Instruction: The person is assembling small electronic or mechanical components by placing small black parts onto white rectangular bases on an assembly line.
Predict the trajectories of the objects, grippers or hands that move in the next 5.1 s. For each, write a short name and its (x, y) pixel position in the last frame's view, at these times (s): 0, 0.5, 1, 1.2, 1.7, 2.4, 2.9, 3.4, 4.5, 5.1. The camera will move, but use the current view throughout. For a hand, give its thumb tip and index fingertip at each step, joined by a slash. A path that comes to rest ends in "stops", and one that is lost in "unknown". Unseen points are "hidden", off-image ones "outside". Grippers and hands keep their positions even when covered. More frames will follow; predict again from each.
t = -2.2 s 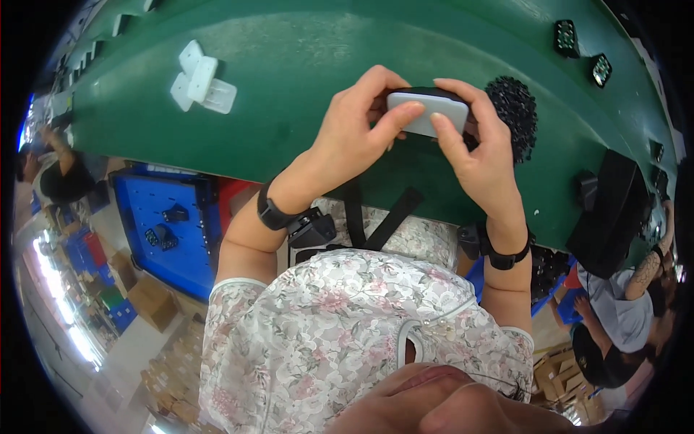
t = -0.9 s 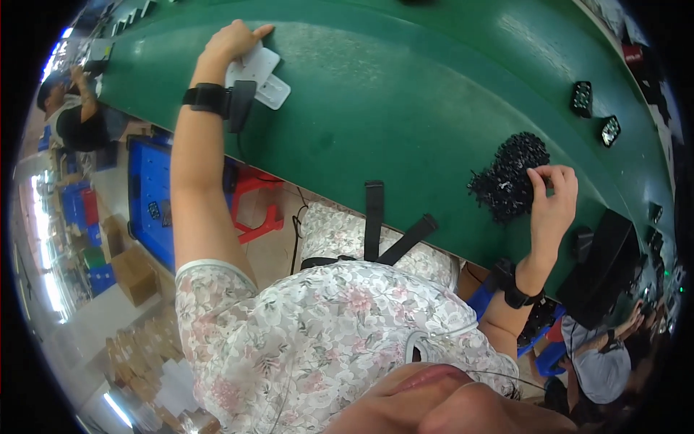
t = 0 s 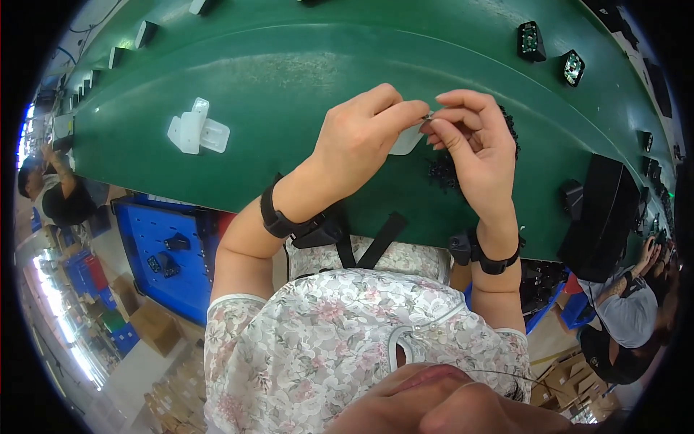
white rectangular cover: (408, 138) (414, 156) (431, 114) (432, 115) (426, 117) (413, 117) (375, 90) (404, 95) hidden (418, 90)
black housing with circuit board: (530, 41) (530, 41) (530, 41) (530, 41) (530, 41) (530, 41) (501, 28) (432, 54) (389, 100) (407, 71)
small black pin: (428, 117) (425, 127) (423, 119) (425, 124) (423, 122) (404, 108) (371, 87) (411, 95) hidden hidden
left hand: (405, 117)/(424, 104) (409, 132)/(418, 123) (414, 129)/(418, 121) (417, 132)/(419, 124) (411, 123)/(410, 124) (381, 88)/(390, 89) (383, 100)/(365, 64) (373, 83)/(395, 45) (367, 120)/(393, 98) (404, 92)/(400, 67)
right hand: (438, 120)/(442, 98) (439, 124)/(443, 122) (435, 127)/(444, 125) (431, 125)/(437, 124) (431, 125)/(451, 110) (462, 104)/(459, 89) (501, 36)/(509, 24) (456, 67)/(448, 37) (433, 120)/(417, 95) (433, 84)/(425, 56)

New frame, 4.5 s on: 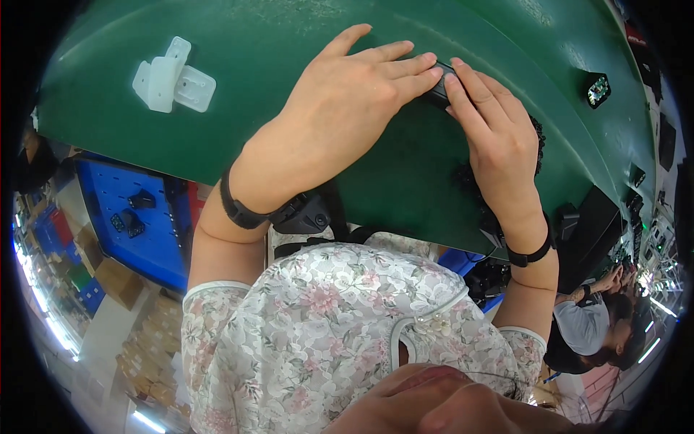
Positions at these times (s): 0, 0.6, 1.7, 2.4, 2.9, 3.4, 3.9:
white rectangular cover: hidden (465, 78) (484, 123) outside outside outside outside
white rectangular cover: (162, 84) (162, 84) (162, 84) (162, 84) (162, 84) (170, 65) (172, 33)
black housing with circuit board: (441, 85) (473, 59) (481, 92) hidden hidden outside hidden
left hand: (392, 90)/(427, 71) (443, 69)/(445, 39) (457, 107)/(449, 79) outside outside (206, 37)/(171, 40) (177, 39)/(177, 13)
right hand: (463, 107)/(456, 77) (484, 75)/(479, 39) (481, 120)/(491, 83) (533, 104)/(544, 79) (512, 117)/(526, 113) (515, 109)/(525, 111) (528, 100)/(533, 100)

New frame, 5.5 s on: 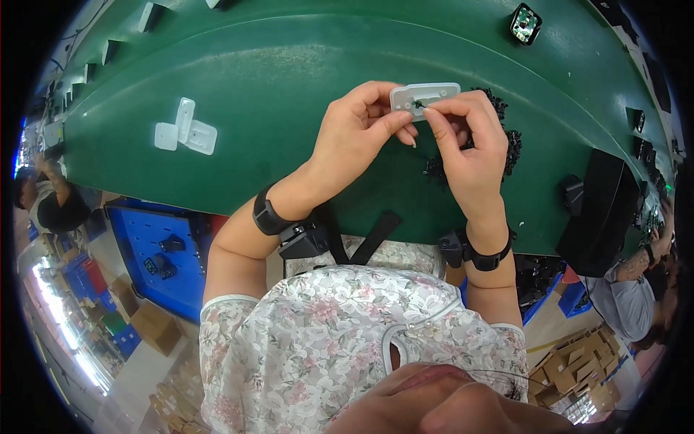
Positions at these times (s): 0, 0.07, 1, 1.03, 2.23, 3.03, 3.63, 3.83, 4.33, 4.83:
white rectangular cover: (425, 100) (426, 100) (430, 115) (428, 115) (353, 86) (341, 73) (334, 65) (352, 63) (408, 109) (393, 1)
black housing with circuit board: (525, 24) (525, 24) (525, 24) (525, 24) (443, 39) (329, 104) (314, 65) (332, 66) (386, 72) (385, 40)
small black pin: (419, 105) (416, 106) (421, 115) (419, 116) (368, 79) hidden hidden hidden hidden hidden
left hand: (405, 110)/(411, 95) (404, 114)/(410, 102) (414, 117)/(411, 115) (413, 118)/(410, 115) (348, 94)/(356, 55) (315, 105)/(349, 70) (314, 68)/(320, 42) (327, 58)/(332, 42) (358, 77)/(363, 61) outside/(363, 6)
right hand: (431, 114)/(437, 110) (428, 113)/(435, 109) (427, 117)/(441, 107) (427, 118)/(441, 109) (463, 41)/(456, 11) (381, 98)/(358, 71) (332, 77)/(333, 50) (342, 75)/(350, 35) (395, 108)/(404, 71) (516, 131)/(535, 112)

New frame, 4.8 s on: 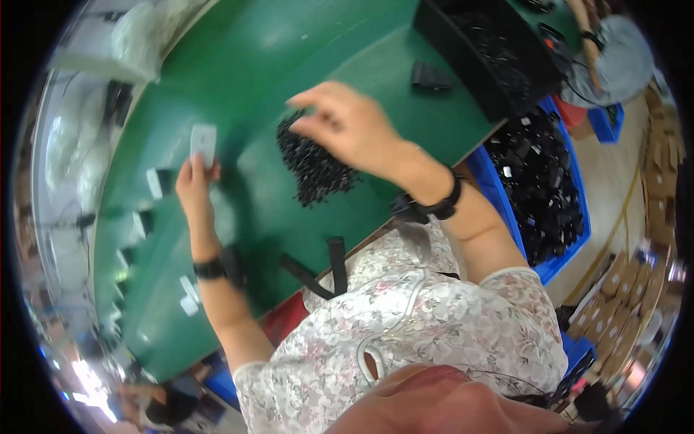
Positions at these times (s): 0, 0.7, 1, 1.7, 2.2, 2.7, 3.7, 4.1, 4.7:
white rectangular cover: (203, 145) (169, 167) stops
white rectangular cover: (190, 289) (190, 289) (186, 285) (191, 232) (259, 209) (244, 188) (247, 188) (249, 192) (241, 203)
black housing with circuit board: (205, 181) (181, 165) stops
small black pin: hidden hidden hidden hidden (257, 185) (252, 182) (258, 189) (248, 194) (237, 199)
left hand: (197, 154)/(207, 154) (225, 196)/(213, 197) (193, 278)/(184, 281) (190, 225)/(180, 220) (258, 193)/(252, 186) (251, 193)/(244, 180) (256, 196)/(254, 196) (254, 198)/(255, 197) (221, 202)/(225, 195)
right hand: (300, 129)/(299, 101) (339, 141)/(342, 134) (339, 127)/(345, 122) (277, 126)/(268, 118) (260, 183)/(256, 177) (262, 179)/(262, 175) (266, 189)/(270, 185) (265, 188)/(262, 173) (321, 123)/(290, 113)

